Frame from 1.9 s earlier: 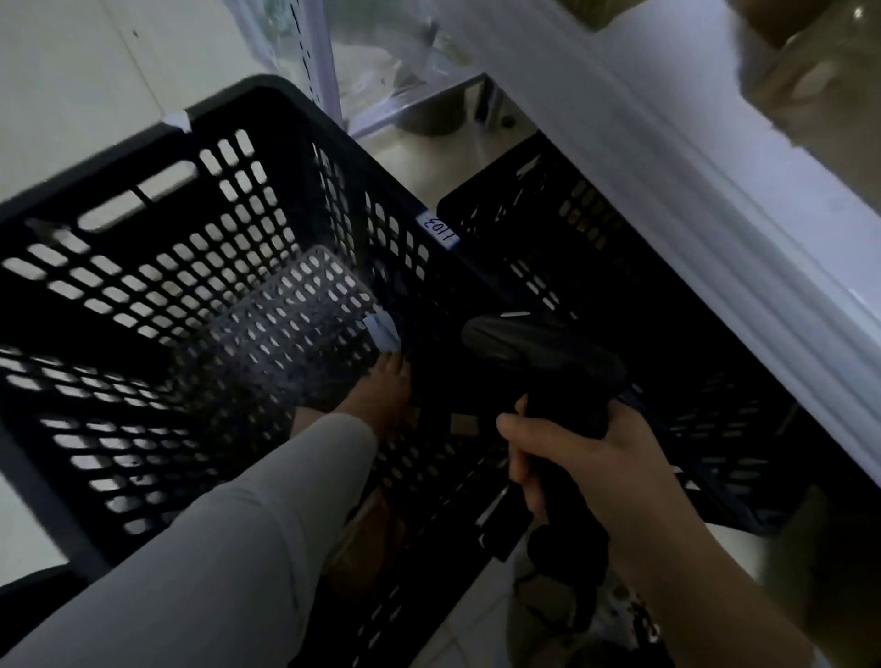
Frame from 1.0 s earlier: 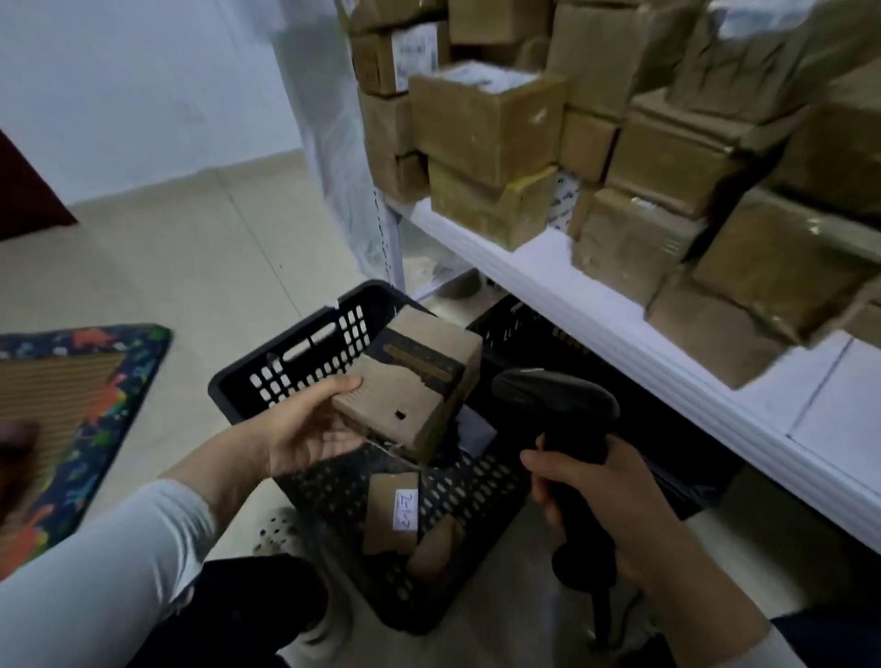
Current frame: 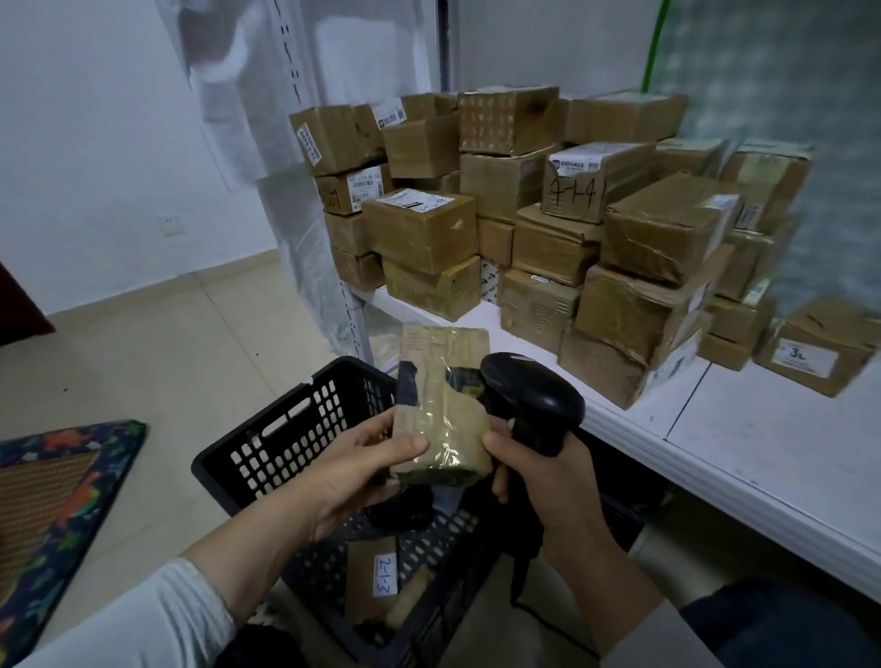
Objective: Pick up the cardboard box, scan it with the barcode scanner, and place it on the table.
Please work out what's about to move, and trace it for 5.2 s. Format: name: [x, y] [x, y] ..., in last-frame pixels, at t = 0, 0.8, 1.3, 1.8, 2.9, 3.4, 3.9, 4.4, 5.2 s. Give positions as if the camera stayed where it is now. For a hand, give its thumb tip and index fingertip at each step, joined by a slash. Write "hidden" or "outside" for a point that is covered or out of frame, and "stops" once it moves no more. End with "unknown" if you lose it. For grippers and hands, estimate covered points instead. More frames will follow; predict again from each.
black handheld barcode scanner: [535, 424] [563, 415] [548, 403] [556, 398] [855, 438] [642, 476] [458, 440] [433, 432] [474, 453]
cardboard box with black tape: [440, 402] [371, 349] [381, 359] [389, 361] [708, 391] [727, 396] stops
flat cardboard box with blue-edged stickers: [372, 578] [372, 578] [372, 578] [372, 578] [372, 578] [372, 578] [372, 578] [376, 586] [374, 446]
left hand: [428, 450]/[432, 423] [327, 374]/[376, 377] [341, 398]/[369, 369] [353, 398]/[378, 370] [761, 402]/[696, 373] [544, 471]/[556, 454] [361, 532]/[355, 532] [374, 566]/[372, 538] [324, 475]/[330, 440]
right hand: [485, 438]/[490, 426] [502, 442]/[516, 450] [481, 404]/[505, 434] [492, 398]/[511, 424] [797, 418]/[809, 414] [592, 469]/[597, 462] [430, 445]/[434, 442] [411, 438]/[415, 441] [439, 463]/[444, 477]

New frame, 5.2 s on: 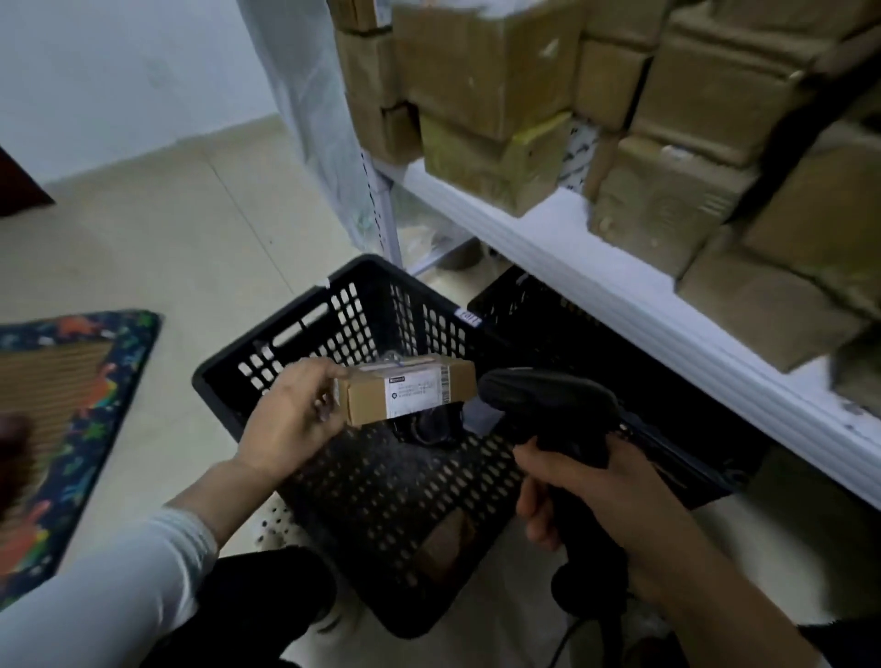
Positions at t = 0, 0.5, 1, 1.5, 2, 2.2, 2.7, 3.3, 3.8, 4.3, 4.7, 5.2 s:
black handheld barcode scanner: [567, 443] [710, 580] outside outside hidden hidden outside [535, 420] [541, 424] [580, 415] [579, 463] [587, 490]
flat cardboard box with blue-edged stickers: [406, 388] [431, 387] [440, 385] [562, 434] outside outside outside stops
small taped cardboard box marked 2-1-3 in blue: [445, 544] [445, 544] [445, 544] [445, 544] hidden hidden hidden [453, 533] [436, 539] [433, 373] [464, 403] [457, 469]
left hand: [342, 417]/[348, 377] [342, 370]/[359, 360] [349, 360]/[364, 349] [436, 410]/[442, 368] outside outside [647, 387]/[690, 355] [461, 546]/[480, 516] [450, 531]/[443, 502] [395, 385]/[401, 403] [440, 460]/[446, 399] [488, 506]/[472, 448]
right hand: [510, 452]/[516, 472] [619, 610]/[622, 647] outside outside unknown

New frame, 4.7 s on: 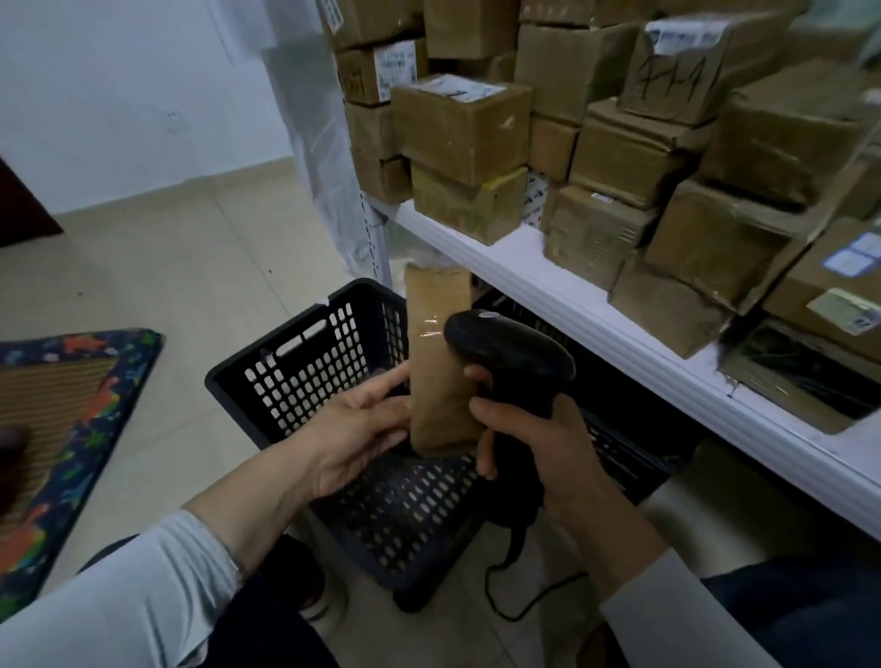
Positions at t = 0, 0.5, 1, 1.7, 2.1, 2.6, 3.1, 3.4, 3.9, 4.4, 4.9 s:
black handheld barcode scanner: [515, 388] [517, 400] [582, 410] [627, 400] [646, 412] [660, 411] [733, 416] outside outside outside outside
small taped cardboard box marked 2-1-3 in blue: [440, 361] [433, 394] [421, 346] [438, 339] [440, 303] [454, 298] [496, 294] [833, 290] outside outside outside
left hand: [423, 410]/[429, 371] [454, 414]/[447, 402] [409, 393]/[403, 364] [430, 386]/[420, 355] [459, 366]/[435, 330] [472, 363]/[448, 325] [510, 363]/[484, 325] [782, 337]/[757, 269] outside outside outside
right hand: [469, 408]/[460, 390] [464, 421]/[454, 411] [524, 421]/[530, 429] [560, 408]/[580, 447] [583, 394]/[583, 429] [597, 387]/[583, 410] [659, 388]/[649, 414] outside outside outside outside

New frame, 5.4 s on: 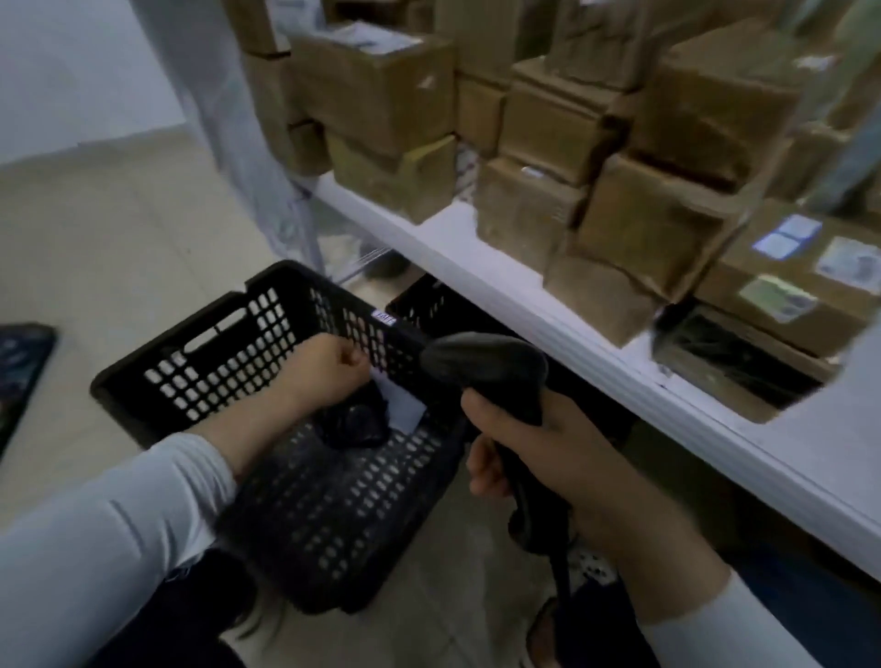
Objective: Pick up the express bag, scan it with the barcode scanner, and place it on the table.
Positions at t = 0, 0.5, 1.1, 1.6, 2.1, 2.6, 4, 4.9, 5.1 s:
black handheld barcode scanner: [504, 399] [408, 346] [395, 326] [437, 383] [483, 444] [528, 447] outside [470, 369] [456, 358]
black plastic express bag: [351, 416] [345, 394] [344, 388] [304, 347] [322, 347] [333, 350] outside hidden hidden
left hand: [367, 367]/[352, 383] [372, 418]/[363, 408] [353, 412]/[352, 413] [244, 351]/[241, 349] [230, 319]/[270, 306] [235, 295]/[278, 285] outside [376, 411]/[378, 399] [399, 408]/[404, 399]
right hand: [458, 394]/[461, 421] [382, 347]/[389, 352] [374, 327]/[378, 340] [397, 389]/[404, 423] [438, 501]/[463, 465] [487, 493]/[520, 472] outside [437, 386]/[444, 385] [429, 372]/[435, 371]

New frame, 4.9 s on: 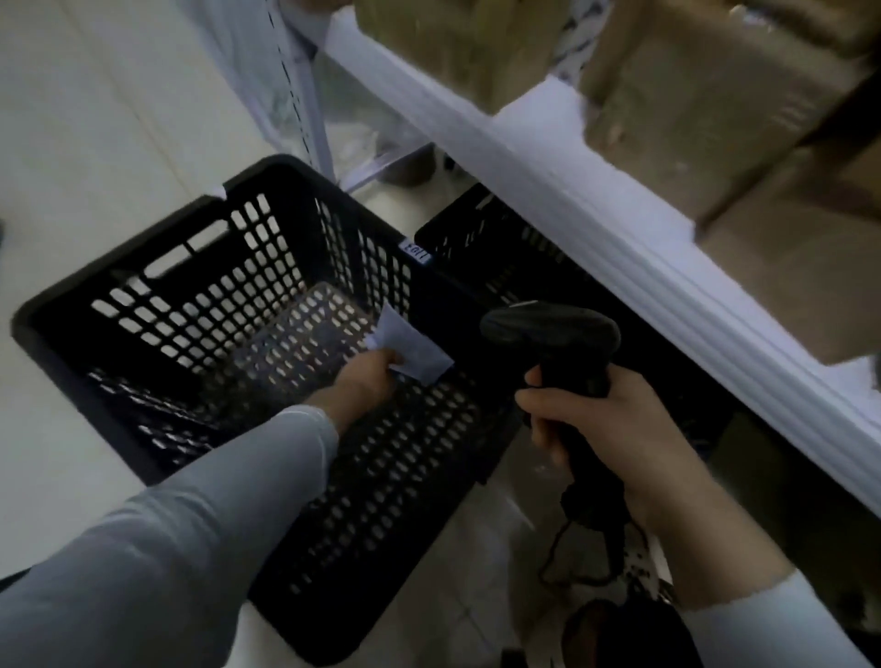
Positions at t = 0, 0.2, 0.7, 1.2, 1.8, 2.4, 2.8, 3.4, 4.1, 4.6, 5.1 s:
black handheld barcode scanner: [567, 372] [538, 344] [517, 331] [498, 364] [554, 548] outside hidden hidden hidden hidden hidden
light grey express bag: [407, 347] [407, 349] [393, 350] [351, 380] [271, 370] [269, 233] [300, 208] [478, 160] outside outside outside
left hand: [397, 375]/[398, 356] [423, 366]/[428, 354] [433, 344]/[430, 348] [350, 355]/[339, 352] [264, 417]/[233, 375] [168, 302]/[164, 301] [193, 274]/[197, 263] [486, 238]/[564, 231] unknown
right hand: [513, 394]/[520, 388] [494, 363]/[502, 359] [477, 352]/[484, 350] [452, 388]/[469, 389] [474, 586]/[490, 579] outside unknown

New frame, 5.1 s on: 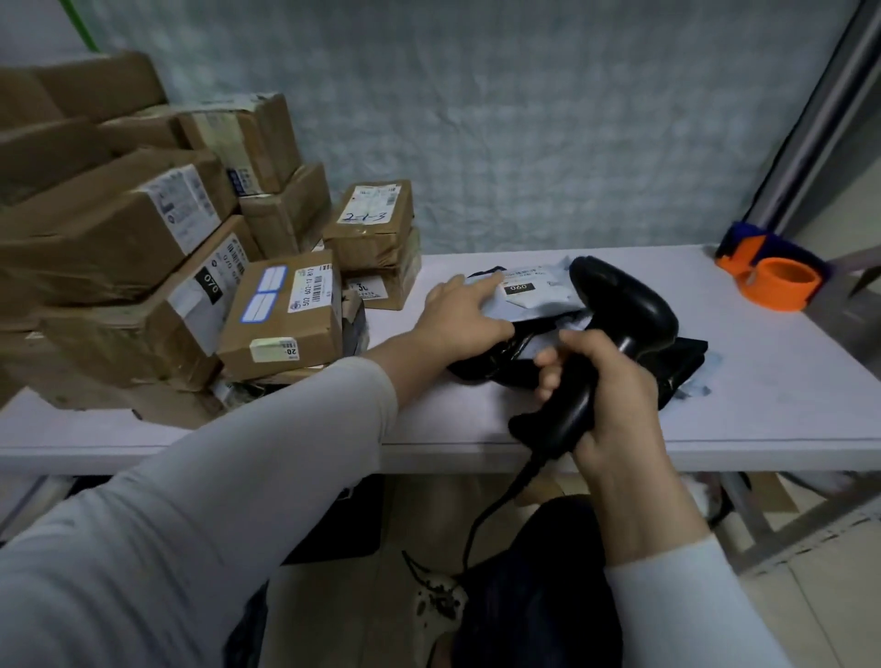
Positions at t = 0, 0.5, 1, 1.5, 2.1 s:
black handheld barcode scanner: [610, 337] [733, 273] [687, 297] [750, 316] [716, 323]
left hand: [515, 329]/[498, 269] [490, 347]/[495, 310] [490, 345]/[500, 318] [585, 329]/[592, 333] [575, 319]/[580, 284]
right hand: [554, 336]/[557, 347] [693, 295]/[704, 283] [671, 328]/[692, 299] [718, 330]/[730, 323] [703, 323]/[739, 333]

